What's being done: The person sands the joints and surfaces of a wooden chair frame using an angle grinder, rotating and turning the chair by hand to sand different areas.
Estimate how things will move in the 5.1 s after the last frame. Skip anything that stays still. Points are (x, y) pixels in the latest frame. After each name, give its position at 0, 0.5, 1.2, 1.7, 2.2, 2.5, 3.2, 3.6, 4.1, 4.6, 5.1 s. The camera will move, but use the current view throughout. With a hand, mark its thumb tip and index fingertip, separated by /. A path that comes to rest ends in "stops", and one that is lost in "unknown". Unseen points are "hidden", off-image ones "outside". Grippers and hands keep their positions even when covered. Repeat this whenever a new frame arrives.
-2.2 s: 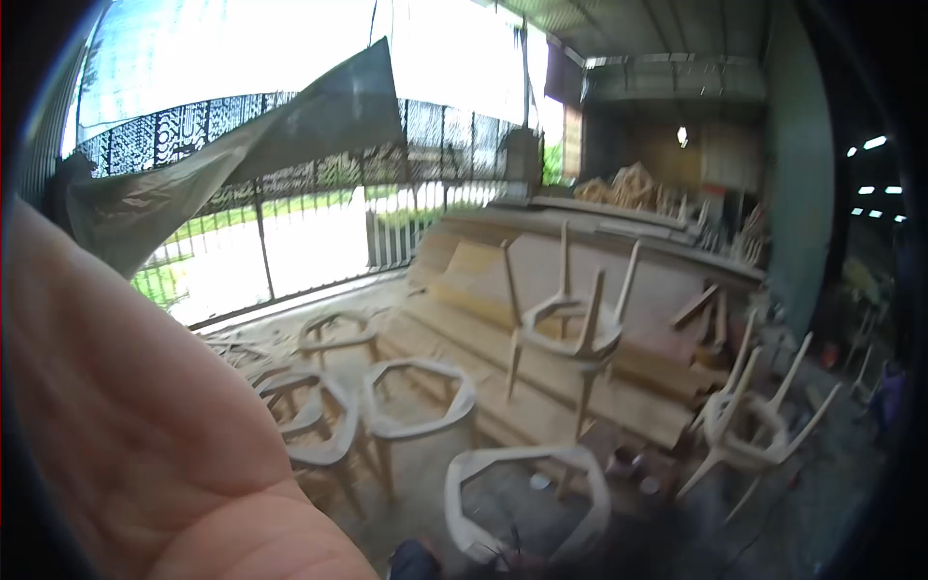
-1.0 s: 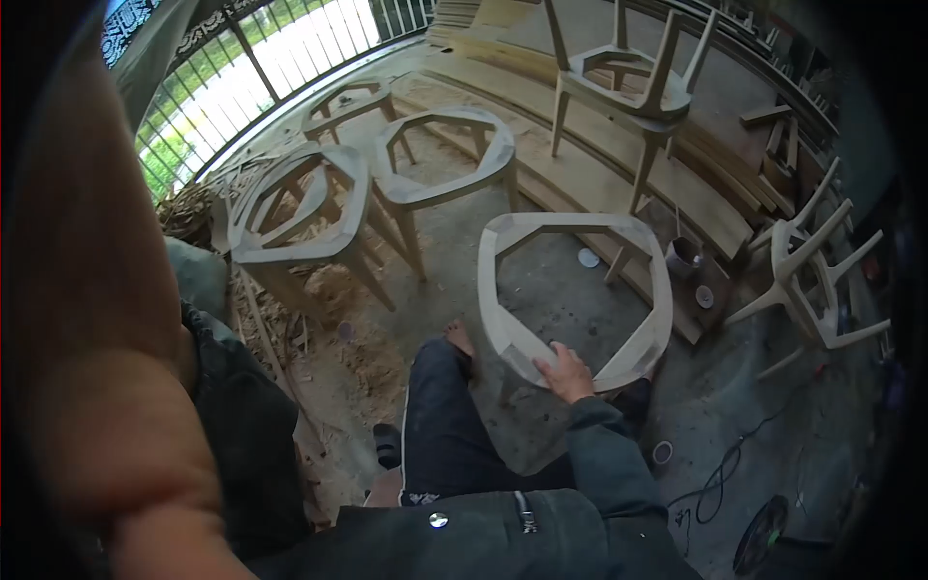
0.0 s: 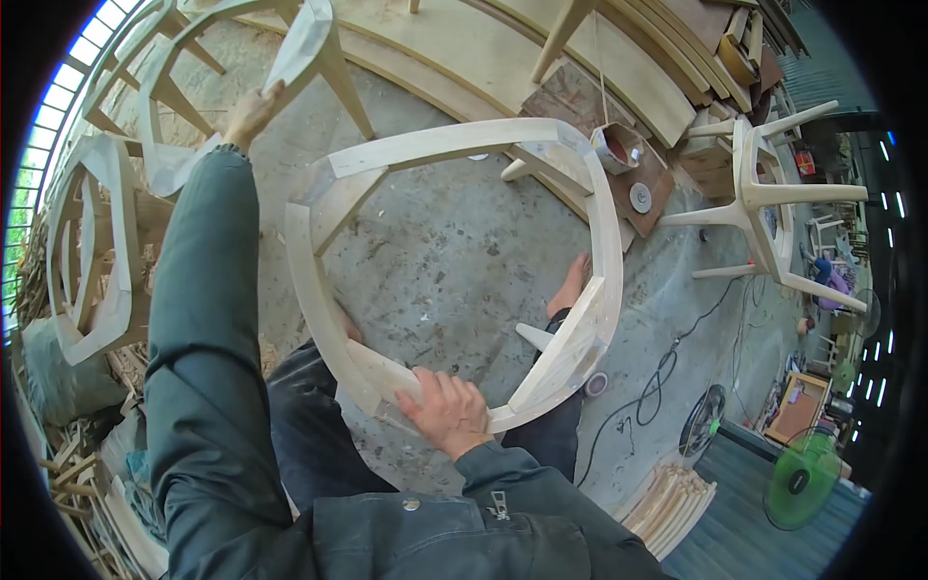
wooden chair frame: (239, 80) (236, 93) (225, 104) (236, 97) (249, 120) (262, 122) (385, 65) (365, 86) (330, 38) (384, 373) (454, 376)
left hand: (281, 82)/(266, 91) (301, 119)/(294, 131) (297, 135)/(295, 144) (266, 150)/(267, 150) (145, 228)/(169, 209) (121, 234)/(144, 214) (129, 247)/(172, 195) (108, 250)/(142, 195) unknown
right hand: (405, 392)/(421, 370) (400, 394)/(416, 373) (367, 214)/(378, 178) (322, 33)/(354, 25) (323, 32)/(350, 23) outside outside (769, 2)/outside (860, 234)/(807, 154) (739, 448)/(732, 380) (736, 456)/(761, 427)

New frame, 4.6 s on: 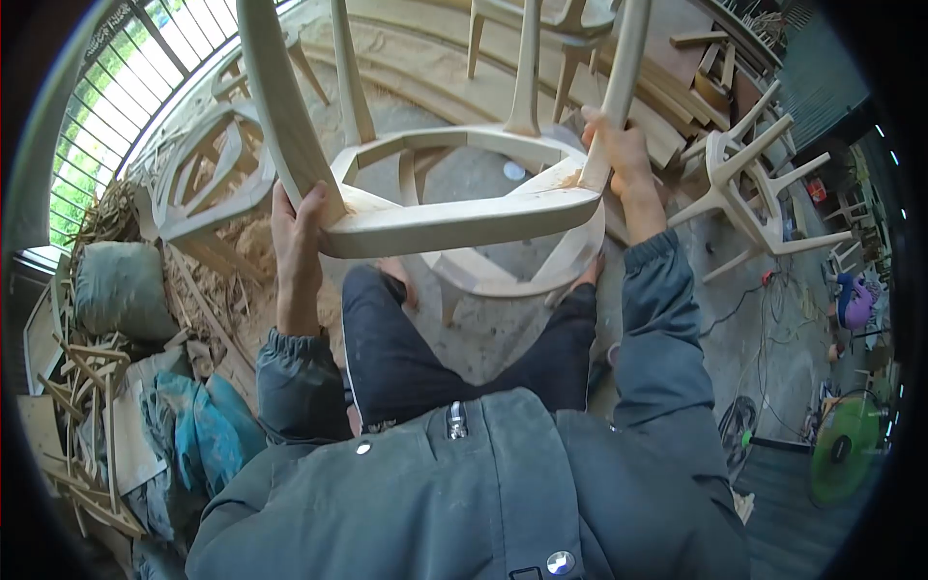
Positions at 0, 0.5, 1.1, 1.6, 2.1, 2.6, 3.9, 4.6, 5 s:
wooden chair frame: (457, 174) (491, 215) (509, 211) (515, 204) stops
angle grinder with orange sanding disc: (615, 355) (615, 355) (615, 355) (615, 355) (638, 348) (641, 341) (551, 355) (559, 356) (561, 347)
left hand: (322, 192)/(308, 168) (411, 295)/(383, 260) (440, 278)/(431, 263) (392, 307)/(360, 280) (409, 309)/(385, 277) (428, 310)/(399, 277) (547, 406)/(543, 356) (562, 360)/(571, 335) (567, 354)/(568, 335)
right hand: (585, 112)/(592, 119) (630, 159)/(642, 151) (613, 343)/(615, 341) (575, 448)/(571, 453) (586, 377)/(600, 383) (595, 365)/(599, 378) (564, 355)/(568, 317) (578, 361)/(577, 332) (586, 355)/(572, 329)

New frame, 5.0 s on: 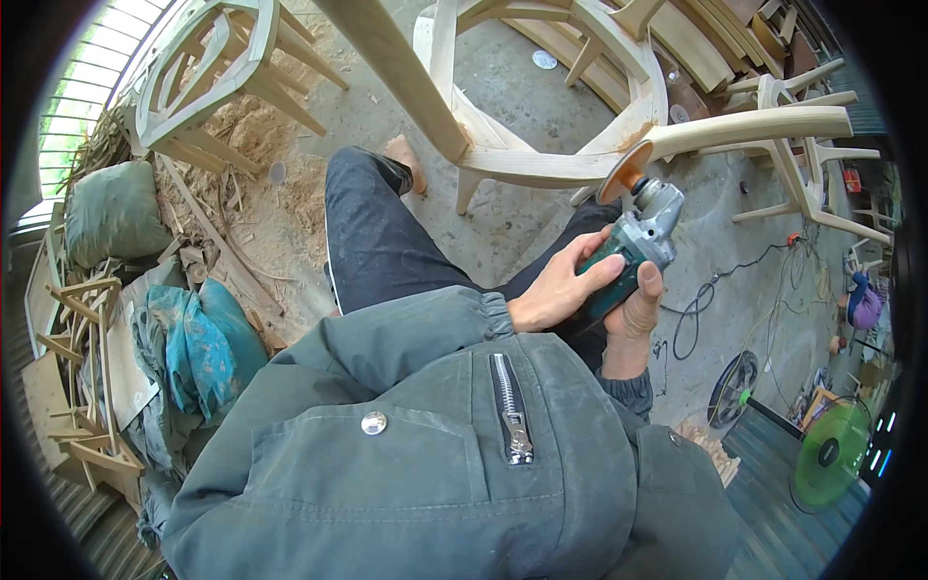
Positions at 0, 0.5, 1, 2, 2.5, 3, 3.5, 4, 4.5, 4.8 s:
wooden chair frame: (551, 90) (551, 90) (551, 90) (556, 84) (538, 107) (527, 105) (527, 106) (528, 102) (543, 93) (542, 90)
angle grinder with orange sanding disc: (626, 246) (608, 229) (615, 230) (580, 217) (562, 194) (562, 192) (570, 202) (625, 212) (615, 215) (619, 217)
left hand: (614, 260)/(610, 237) (577, 245)/(594, 245) (580, 242)/(588, 246) (519, 69)/(498, 60) (517, 64)/(497, 68) (523, 63)/(498, 73) (520, 63)/(496, 69) (521, 64)/(494, 71) (514, 64)/(483, 60) (514, 62)/(487, 62)
right hand: (641, 265)/(620, 229) (607, 251)/(630, 205) (616, 249)/(636, 212) (563, 198)/(599, 169) (536, 171)/(575, 148) (527, 165)/(570, 142) (540, 182)/(578, 157) (608, 172)/(633, 166) (600, 185)/(627, 175) (604, 189)/(633, 179)

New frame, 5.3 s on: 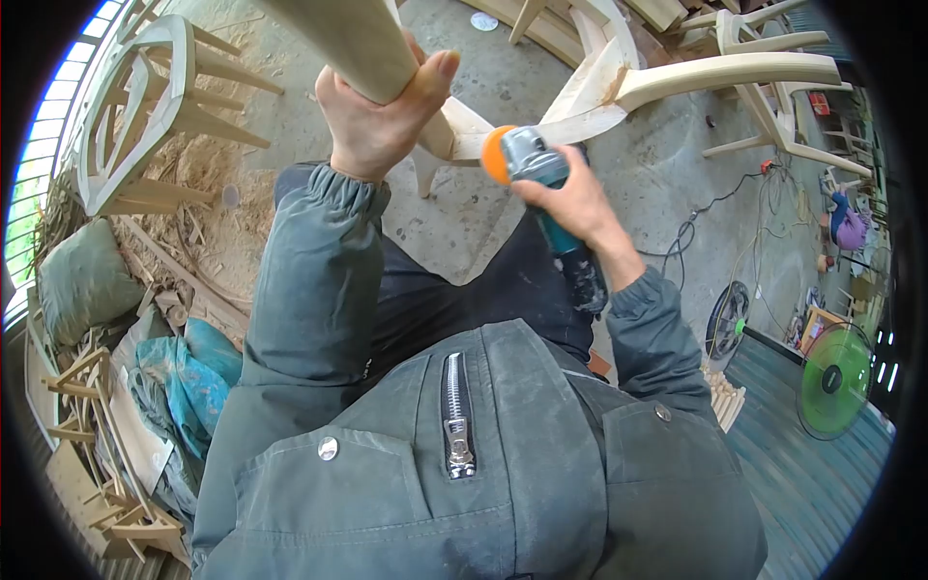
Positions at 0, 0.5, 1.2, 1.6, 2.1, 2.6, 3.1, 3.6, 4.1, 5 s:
wooden chair frame: (500, 72) (503, 23) outside (480, 11) (475, 27) (469, 41) (477, 44) (576, 130) (566, 86) (531, 185)
angle grinder with orange sanding disc: (544, 200) (633, 222) (668, 292) (664, 284) (658, 271) (650, 257) (666, 277) (696, 297) (697, 331) (598, 166)
left hand: (447, 60)/(418, 57) (454, 94)/(434, 92) unknown
right hand: (521, 187)/(553, 150) (633, 213)/(649, 179) (688, 287)/(690, 258) unknown

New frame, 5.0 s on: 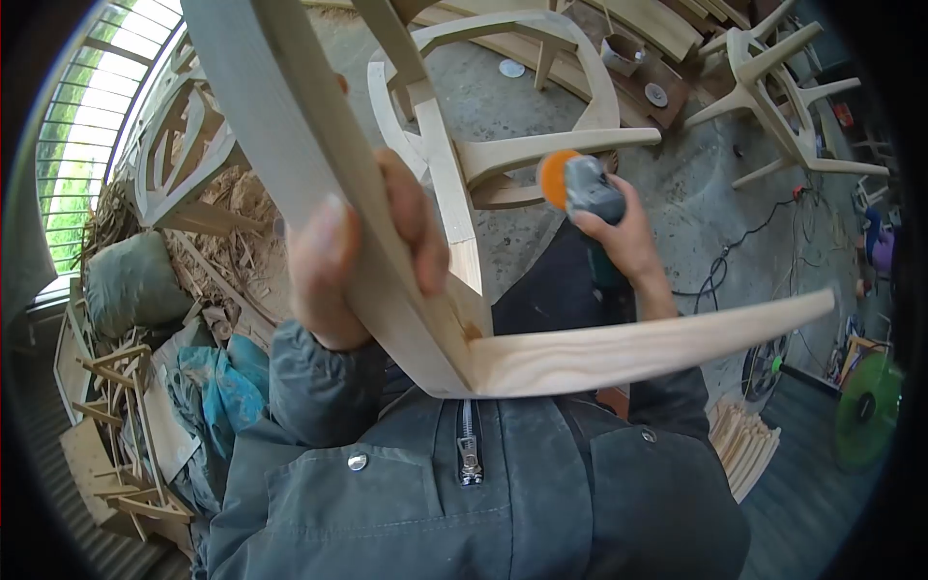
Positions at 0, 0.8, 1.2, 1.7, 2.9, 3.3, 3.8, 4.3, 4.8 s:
wooden chair frame: (406, 217) (408, 242) (396, 245) (383, 237) (394, 260) (398, 239) (391, 229) (451, 204) (449, 216)
angle grinder with orange sanding disc: (590, 203) (511, 166) (513, 185) (513, 163) (525, 202) (550, 177) (540, 182) (638, 180) (547, 175)
left hand: (299, 203)/(395, 178) (361, 315)/(355, 156) (353, 309)/(357, 150) (369, 314)/(370, 159) (370, 312)/(370, 156) (384, 316)/(380, 164) (374, 314)/(377, 164) (370, 307)/(363, 155) (351, 318)/(361, 162)
right hand: (580, 217)/(608, 179) (468, 148)/(510, 113) (479, 177)/(514, 134) (479, 151)/(517, 114) (491, 193)/(523, 151) (519, 157)/(556, 128) (504, 165)/(539, 133) (621, 143)/(632, 139) (520, 159)/(544, 132)

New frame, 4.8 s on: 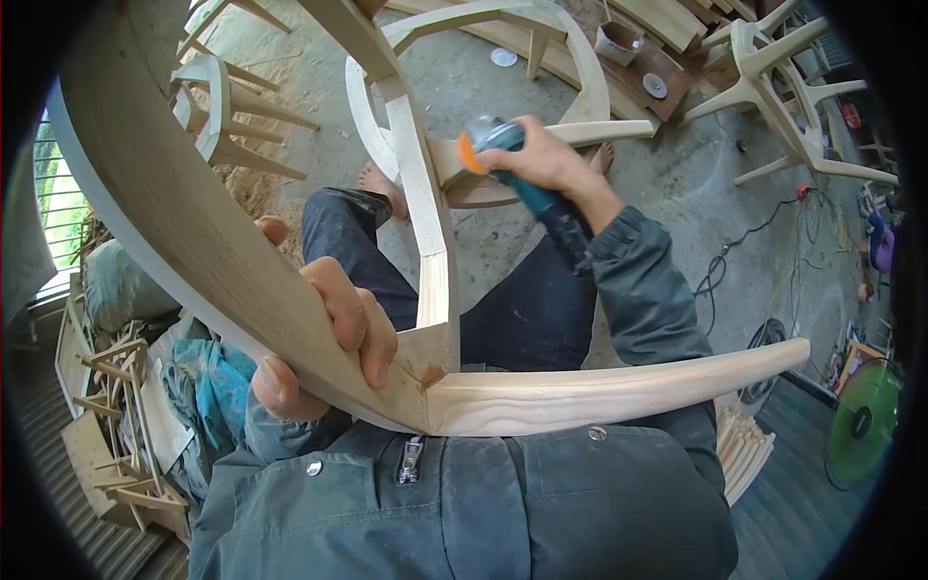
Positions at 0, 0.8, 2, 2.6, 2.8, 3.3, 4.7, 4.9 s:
wooden chair frame: (348, 254) (360, 224) (334, 157) (333, 155) (324, 155) (317, 157) (334, 125) (326, 139)
angle grinder with orange sanding disc: (519, 174) (517, 178) (515, 160) (486, 174) (487, 174) (493, 171) (509, 174) (573, 158)
left hand: (243, 369)/(267, 198) (165, 56)/(274, 11) (180, 37)/outside (190, 31)/outside (190, 36)/outside (190, 48)/(285, 7) outside (170, 22)/outside
right hand: (487, 159)/(519, 127) (512, 216)/(538, 158) (505, 192)/(529, 138) (482, 210)/(498, 151) (485, 207)/(503, 150) (478, 193)/(506, 145) (510, 209)/(519, 150) (560, 191)/(588, 148)

